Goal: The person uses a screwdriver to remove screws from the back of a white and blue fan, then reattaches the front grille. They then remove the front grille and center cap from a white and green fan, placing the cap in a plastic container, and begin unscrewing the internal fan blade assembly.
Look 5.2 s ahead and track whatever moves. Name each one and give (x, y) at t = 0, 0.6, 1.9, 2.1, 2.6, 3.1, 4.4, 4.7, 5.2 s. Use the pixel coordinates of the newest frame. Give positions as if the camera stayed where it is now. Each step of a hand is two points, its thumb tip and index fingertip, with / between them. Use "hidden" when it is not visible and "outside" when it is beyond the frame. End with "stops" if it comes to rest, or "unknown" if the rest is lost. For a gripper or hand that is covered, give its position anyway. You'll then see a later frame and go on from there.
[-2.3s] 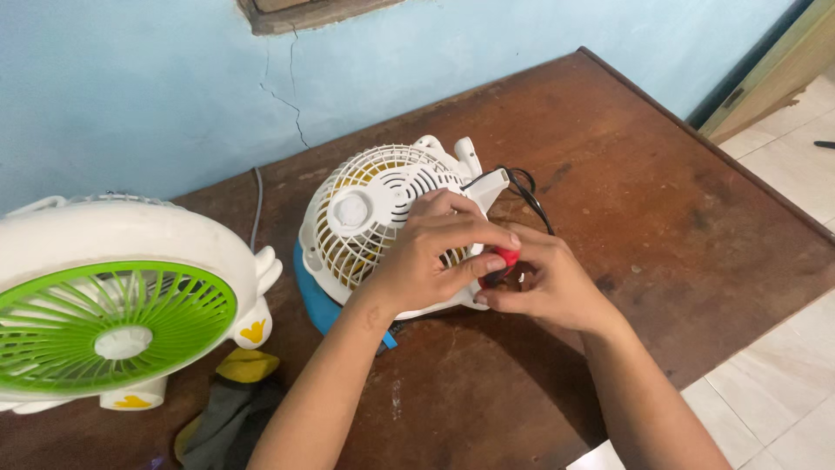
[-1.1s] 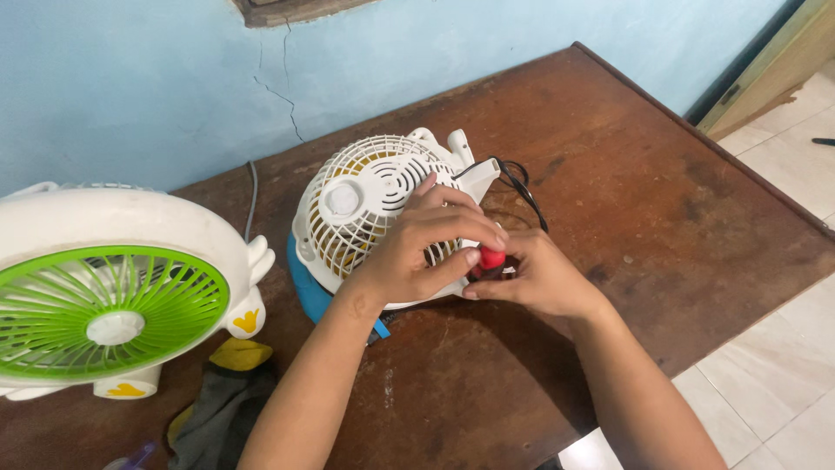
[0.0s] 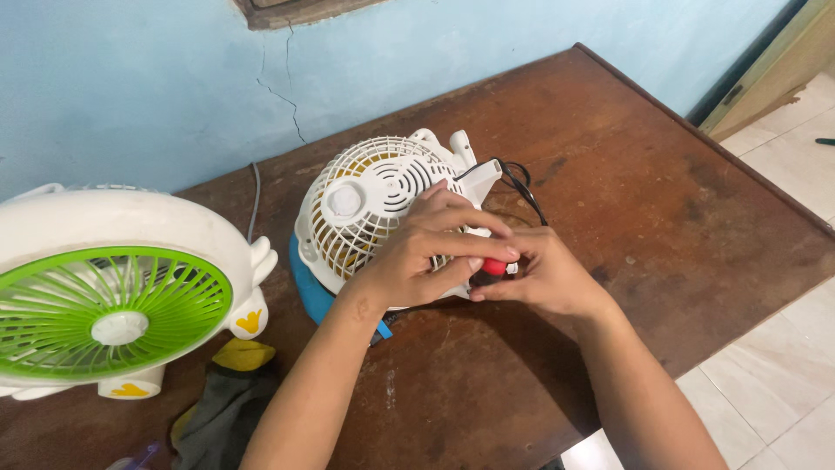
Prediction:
red and black screwdriver: (491, 270) (501, 270) (497, 262) (496, 261) (499, 265) (504, 268) (508, 260) (501, 268) (333, 367)
left hand: (487, 270)/(504, 260) (492, 281)/(501, 260) (492, 270)/(505, 252) (489, 266)/(504, 251) (493, 285)/(503, 252) (490, 278)/(512, 258) (497, 271)/(516, 237) (441, 294)/(447, 264) (242, 459)/(243, 430)
right hand: (477, 298)/(475, 265) (476, 297)/(473, 262) (488, 287)/(480, 257) (486, 284)/(484, 255) (478, 289)/(474, 269) (469, 296)/(477, 259) (490, 285)/(488, 260) (482, 290)/(484, 262) (357, 380)/(338, 344)

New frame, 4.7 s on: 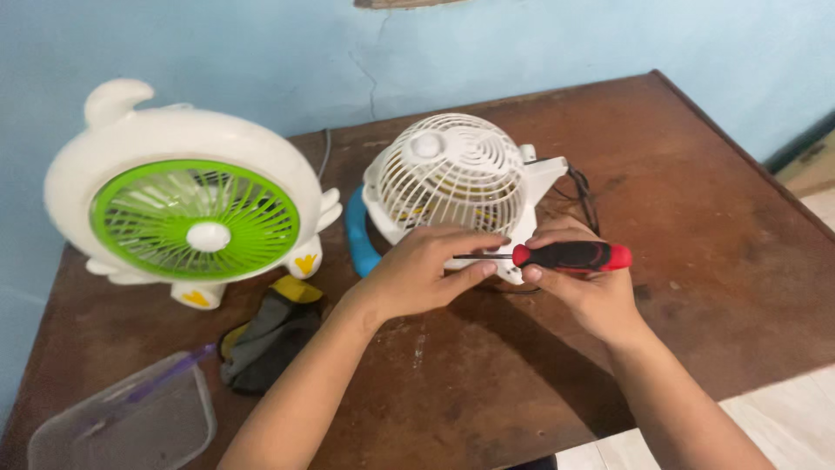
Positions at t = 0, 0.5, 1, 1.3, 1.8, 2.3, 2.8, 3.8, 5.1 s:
red and black screwdriver: (548, 256) (374, 320) (226, 370) (219, 377) (220, 375) (226, 377) (245, 351) (223, 365) (578, 219)
clear plastic container: (124, 420) (124, 420) (138, 446) (166, 444) (153, 450) (137, 451) stops
small metal screw: hidden hidden hidden hidden hidden hidden (124, 448) (127, 441) (482, 281)
left hand: (488, 269)/(498, 243) (292, 373)/(296, 350) outside outside outside (162, 465)/(147, 459) (117, 457)/(113, 448) (113, 454)/(122, 439) (442, 296)/(446, 281)
right hand: (526, 274)/(532, 248) (394, 335)/(383, 300) (249, 380)/(227, 357) (246, 384)/(221, 363) (246, 382)/(224, 361) (250, 384)/(228, 363) (270, 347)/(246, 331) (253, 363)/(219, 354) (605, 198)/(625, 172)

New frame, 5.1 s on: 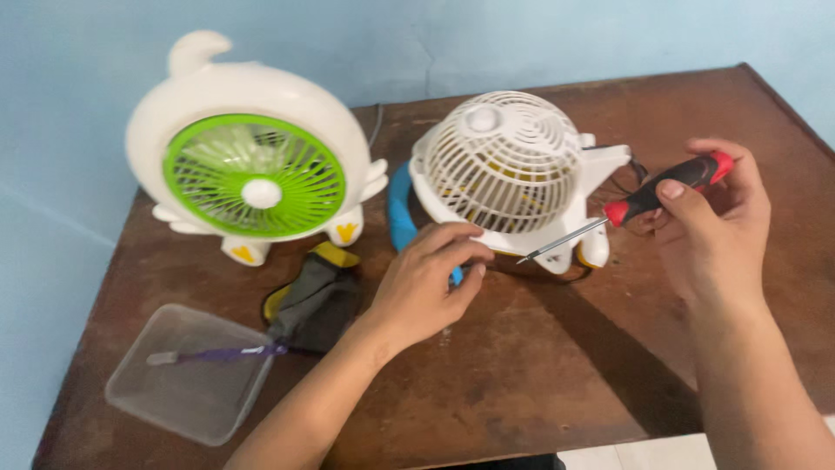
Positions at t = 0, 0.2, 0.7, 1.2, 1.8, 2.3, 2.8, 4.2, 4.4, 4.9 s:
red and black screwdriver: (633, 206) (674, 218) (711, 222) (703, 184) (662, 164) (662, 158) (680, 163) (779, 160) stops
white and blue fan: (500, 180) (479, 187) (479, 198) (480, 211) (516, 192) stops
small metal screw: (522, 261) (560, 273) (587, 269) (600, 228) hidden hidden hidden (668, 145) stops
left hand: (481, 270)/(486, 256) (528, 208)/(538, 176) (512, 227)/(526, 185) (459, 227)/(486, 216) (683, 100)/(700, 91) (670, 107)/(681, 99) (641, 135)/(650, 142) (662, 150)/(658, 143) stops
right hand: (665, 186)/(692, 160) (714, 199)/(740, 171) (757, 202)/(788, 177) (740, 158)/(775, 126) (653, 166)/(687, 112) (649, 170)/(683, 114) (674, 167)/(716, 113) outside stops

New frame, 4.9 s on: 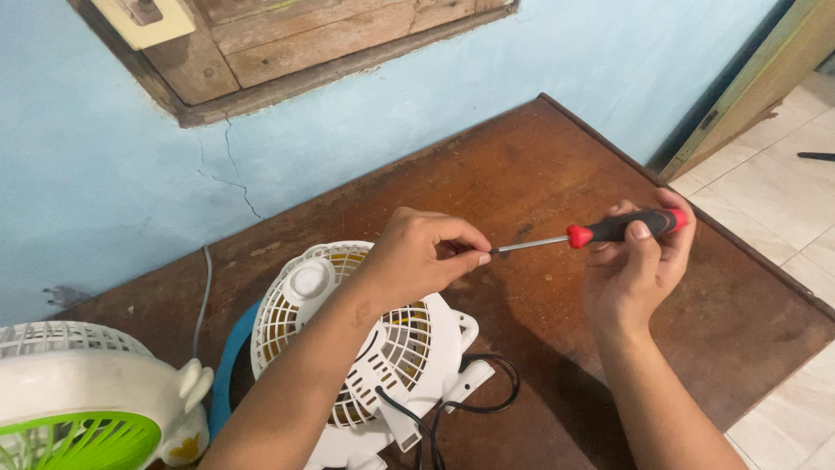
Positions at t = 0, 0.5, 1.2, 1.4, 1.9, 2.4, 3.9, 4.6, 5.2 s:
red and black screwdriver: (595, 232) (583, 229) (514, 262) (506, 258) (497, 261) (490, 267) (490, 279) stops
small metal screw: (493, 251) (488, 252) (470, 310) (462, 315) hidden hidden hidden hidden hidden
left hand: (486, 255)/(488, 248) (482, 256)/(487, 245) (505, 268)/(519, 222) (507, 275)/(523, 228) (509, 276)/(505, 254) (481, 272)/(494, 252) (491, 290)/(492, 273) (492, 296)/(496, 282) (494, 291)/(496, 271)
right hand: (636, 222)/(660, 199) (603, 227)/(645, 176) (504, 273)/(526, 218) (495, 279)/(512, 229) (482, 287)/(496, 228) (476, 306)/(468, 272) (476, 310)/(477, 267) (463, 310)/(462, 288) (469, 310)/(467, 270)

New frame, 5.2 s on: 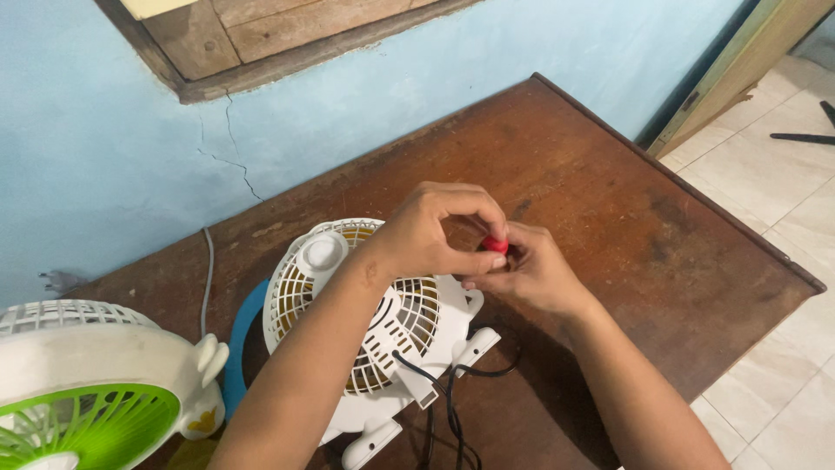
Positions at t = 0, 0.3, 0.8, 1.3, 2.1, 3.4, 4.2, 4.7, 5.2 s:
left hand: (497, 258)/(499, 240) (497, 259)/(496, 243) (490, 264)/(508, 245) (487, 272)/(505, 253) (493, 269)/(502, 253) (491, 281)/(500, 267) (490, 271)/(508, 255) (492, 271)/(491, 246) (491, 272)/(500, 251)
right hand: (471, 284)/(468, 245) (475, 283)/(465, 248) (480, 283)/(471, 238) (473, 286)/(470, 264) (465, 288)/(466, 254) (479, 293)/(476, 275) (463, 282)/(475, 262) (476, 286)/(469, 257) (470, 290)/(472, 265)

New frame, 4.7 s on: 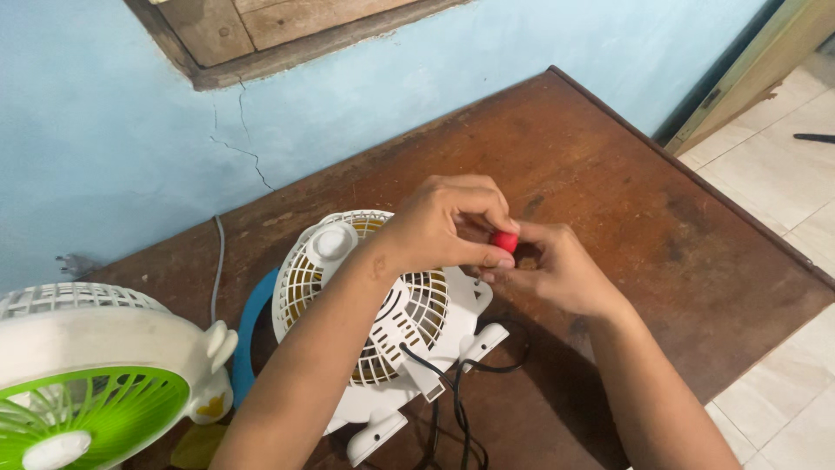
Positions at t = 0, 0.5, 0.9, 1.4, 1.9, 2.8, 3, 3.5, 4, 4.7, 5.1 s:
red and black screwdriver: (501, 245) (507, 250) (501, 244) (500, 245) (504, 239) (500, 238) (498, 237) (497, 237) (498, 238) (498, 241) (511, 228)
left hand: (506, 260)/(505, 234) (505, 260)/(514, 239) (505, 262)/(509, 234) (502, 259)/(510, 234) (506, 260)/(525, 224) (495, 246)/(516, 229) (495, 245)/(517, 226) (504, 253)/(517, 224) (507, 250)/(527, 223) (502, 256)/(524, 235) (521, 243)/(546, 195)
right hand: (489, 275)/(482, 245) (482, 279)/(484, 253) (476, 269)/(493, 251) (491, 276)/(484, 253) (489, 270)/(491, 260) (486, 273)/(492, 245) (483, 269)/(489, 243) (479, 270)/(482, 255) (479, 267)/(492, 250) (480, 271)/(485, 252) (490, 254)/(489, 237)

